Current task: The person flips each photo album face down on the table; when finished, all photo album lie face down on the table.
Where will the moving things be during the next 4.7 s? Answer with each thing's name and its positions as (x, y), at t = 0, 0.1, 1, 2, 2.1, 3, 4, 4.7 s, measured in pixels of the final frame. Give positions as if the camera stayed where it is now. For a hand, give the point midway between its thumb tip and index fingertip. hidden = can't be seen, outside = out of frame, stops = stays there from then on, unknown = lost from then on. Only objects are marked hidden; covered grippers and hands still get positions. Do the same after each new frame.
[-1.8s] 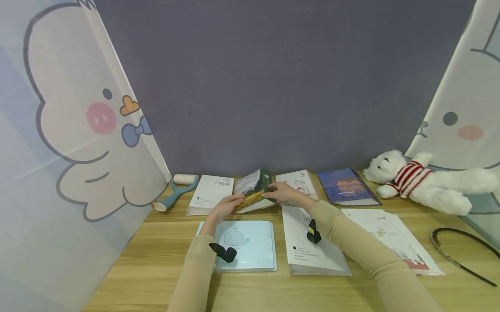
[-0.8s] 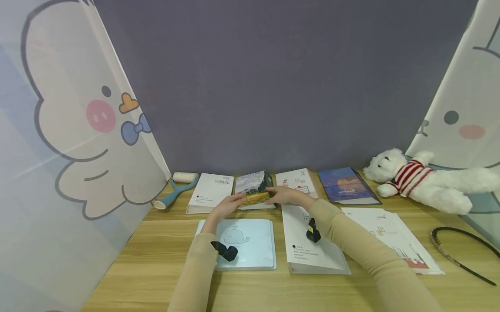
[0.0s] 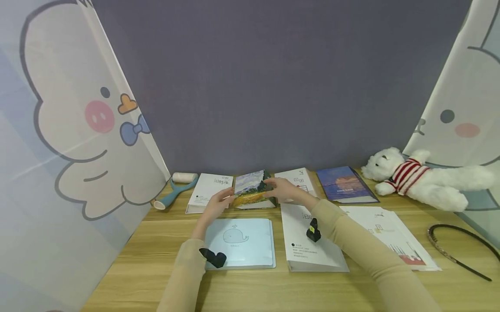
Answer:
left hand: (231, 194) (227, 193) (188, 191) (182, 209) (183, 209) (180, 205) (178, 194) (180, 192)
right hand: (263, 189) (260, 186) (216, 186) (210, 206) (211, 208) (210, 209) (202, 203) (198, 198)

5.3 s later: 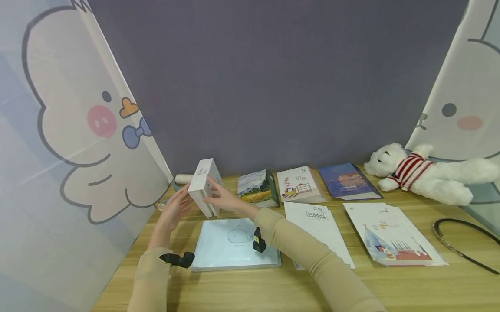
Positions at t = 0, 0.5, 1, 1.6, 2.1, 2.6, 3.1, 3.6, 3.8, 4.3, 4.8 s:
white photo album with black lettering: (206, 186) (210, 185) (215, 186) (220, 187) (217, 189) (215, 191) stops
left hand: (184, 188) (193, 188) (202, 192) (206, 198) (202, 205) (200, 207) (197, 209) (197, 209) (197, 210) (198, 208) (199, 199)
right hand: (202, 188) (206, 187) (214, 184) (220, 186) (219, 188) (218, 192) (221, 201) (221, 199) (221, 198) (222, 197) (223, 184)

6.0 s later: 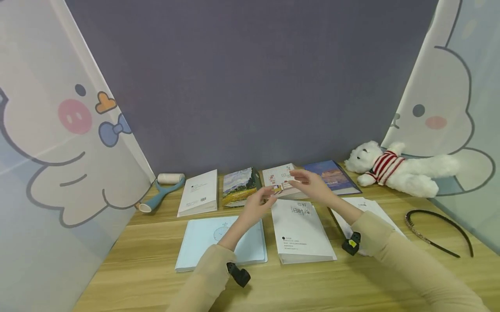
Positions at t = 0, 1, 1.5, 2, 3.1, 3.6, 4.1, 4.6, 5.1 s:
photo album with cartoon tent cover: (370, 217) (370, 217) (365, 225) (362, 224) (355, 215) (345, 209) (343, 204) (348, 205) (354, 208)
left hand: (276, 194) (345, 219) (345, 226) (346, 227) (343, 211) (338, 205) (338, 203) (341, 204) (348, 209)
right hand: (291, 179) (355, 209) (363, 233) (363, 244) (359, 220) (353, 213) (356, 205) (360, 208) (372, 207)

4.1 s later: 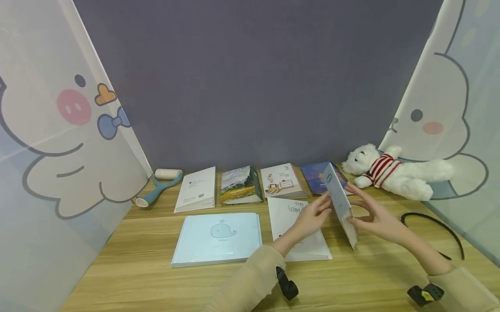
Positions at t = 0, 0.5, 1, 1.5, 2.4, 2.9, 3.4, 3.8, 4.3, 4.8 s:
photo album with cartoon tent cover: (341, 204) (345, 205) (351, 207) (355, 212) (359, 218) stops
left hand: (335, 202) (338, 204) (345, 209) (350, 218) (352, 230) (348, 231) (350, 232) (350, 230) (351, 229) (333, 217)
right hand: (353, 205) (356, 208) (368, 208) (372, 210) (386, 209) (387, 215) (384, 223) (381, 223) (381, 223) (366, 214)

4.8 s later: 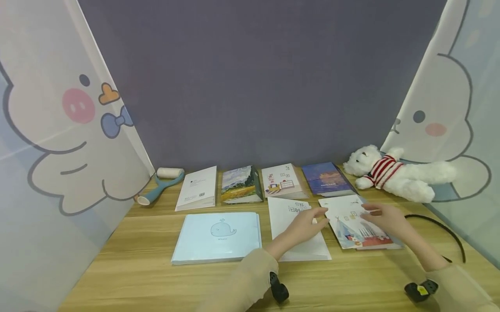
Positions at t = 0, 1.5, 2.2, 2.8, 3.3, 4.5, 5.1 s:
white photo album with black lettering: (297, 227) (297, 227) (295, 226) (293, 224) (286, 220) (285, 213) (287, 210)
left hand: (332, 217) (277, 217) (275, 218) (271, 211) (265, 204) (268, 204) (274, 200)
right hand: (366, 215) (307, 225) (303, 223) (300, 219) (291, 217) (283, 203) (293, 194)

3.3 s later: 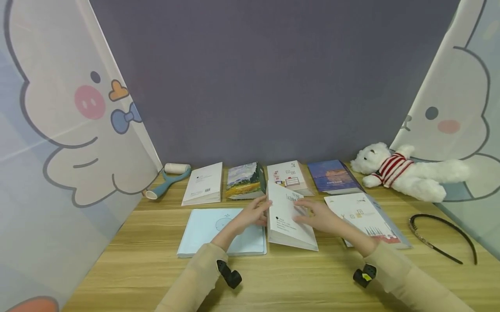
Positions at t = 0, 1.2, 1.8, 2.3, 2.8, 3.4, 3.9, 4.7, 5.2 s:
white photo album with black lettering: (290, 217) (288, 210) (291, 206) (294, 205) (300, 206) (306, 209) (307, 214) (304, 217) (301, 220)
left hand: (269, 200) (272, 200) (277, 197) (280, 197) (287, 203) (291, 212) (290, 220) (283, 224) (281, 225)
right hand: (295, 214) (287, 200) (296, 191) (298, 191) (304, 193) (315, 192) (316, 198) (320, 209) (320, 217)

